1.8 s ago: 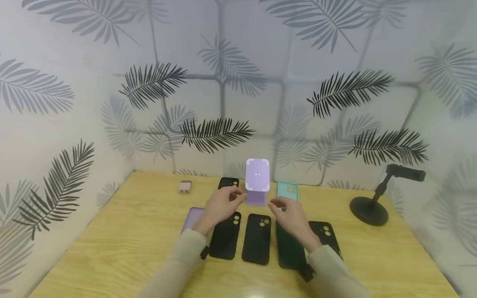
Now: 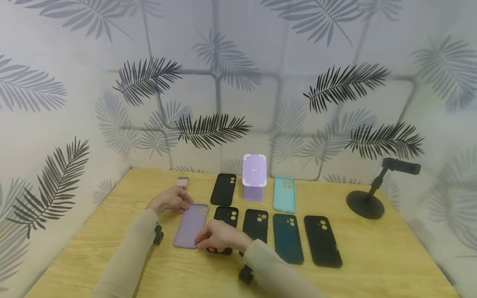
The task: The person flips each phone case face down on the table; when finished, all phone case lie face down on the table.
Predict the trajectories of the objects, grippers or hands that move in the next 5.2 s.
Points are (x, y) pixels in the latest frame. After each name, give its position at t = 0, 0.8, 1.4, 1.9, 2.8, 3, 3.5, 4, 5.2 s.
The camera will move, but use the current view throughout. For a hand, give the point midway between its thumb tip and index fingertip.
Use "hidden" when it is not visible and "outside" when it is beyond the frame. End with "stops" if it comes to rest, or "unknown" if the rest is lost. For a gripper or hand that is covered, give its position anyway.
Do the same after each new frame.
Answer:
black phone case: (224, 219) (224, 219) (224, 219) (224, 219) (224, 219) (224, 219) (224, 219) (224, 219) (223, 230)
left hand: (196, 201) (198, 191) (204, 192) (203, 201) (199, 203) (198, 203) (198, 204) (206, 197) (220, 204)
right hand: (202, 238) (199, 230) (195, 221) (202, 223) (200, 231) (200, 231) (203, 229) (227, 216) (235, 217)

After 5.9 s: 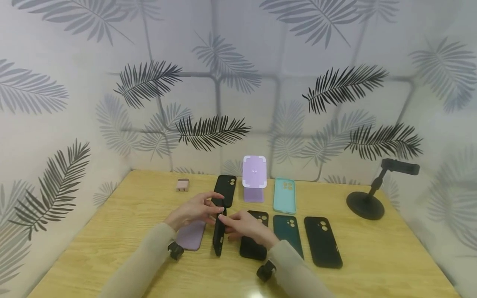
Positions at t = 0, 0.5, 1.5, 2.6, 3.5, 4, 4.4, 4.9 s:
left hand: (226, 199) (228, 199) (223, 207) (220, 208) (218, 189) (215, 190) (217, 188) (220, 181)
right hand: (222, 214) (221, 218) (234, 213) (235, 221) (233, 201) (232, 198) (231, 198) (228, 194)

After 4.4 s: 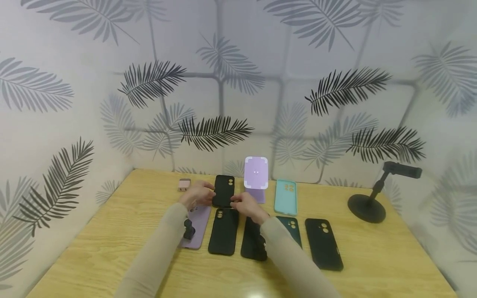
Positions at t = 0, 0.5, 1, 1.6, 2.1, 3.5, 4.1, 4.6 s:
left hand: (218, 188) (221, 182) (227, 183) (229, 189) (225, 190) (219, 190) (227, 193) (242, 207)
right hand: (232, 198) (229, 194) (231, 184) (230, 187) (236, 188) (237, 195) (244, 197) (262, 212)

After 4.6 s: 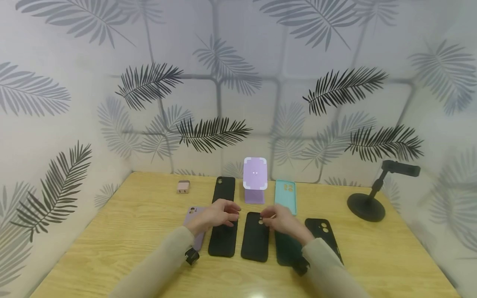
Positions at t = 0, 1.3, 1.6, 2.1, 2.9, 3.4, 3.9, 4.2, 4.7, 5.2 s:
left hand: (241, 208) (250, 211) (251, 205) (255, 205) (256, 216) (253, 218) (251, 220) (252, 217) (263, 218) (277, 228)
right hand: (262, 213) (259, 220) (254, 221) (251, 218) (264, 211) (267, 220) (266, 225) (270, 222) (292, 222) (295, 229)

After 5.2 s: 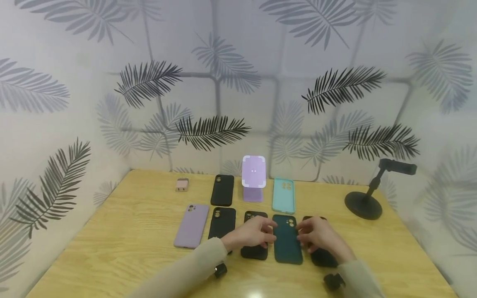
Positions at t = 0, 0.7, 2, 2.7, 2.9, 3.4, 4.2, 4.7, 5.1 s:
left hand: (275, 226) (277, 223) (287, 224) (282, 227) (281, 227) (278, 226) (272, 199) stops
right hand: (293, 227) (293, 228) (287, 219) (294, 228) (293, 229) (293, 228) (292, 209) (292, 200) (291, 201)

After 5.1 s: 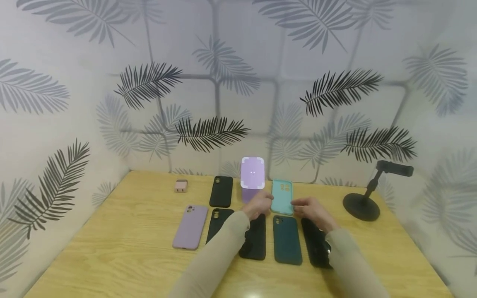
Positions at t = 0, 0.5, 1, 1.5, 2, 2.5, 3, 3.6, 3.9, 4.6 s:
left hand: (270, 199) (275, 196) (284, 196) (283, 200) (277, 200) (274, 200) (277, 200) (294, 220) (299, 227) (305, 233)
right hand: (289, 202) (288, 196) (284, 191) (289, 191) (293, 195) (295, 199) (304, 196) (315, 211) (319, 219) (324, 230)

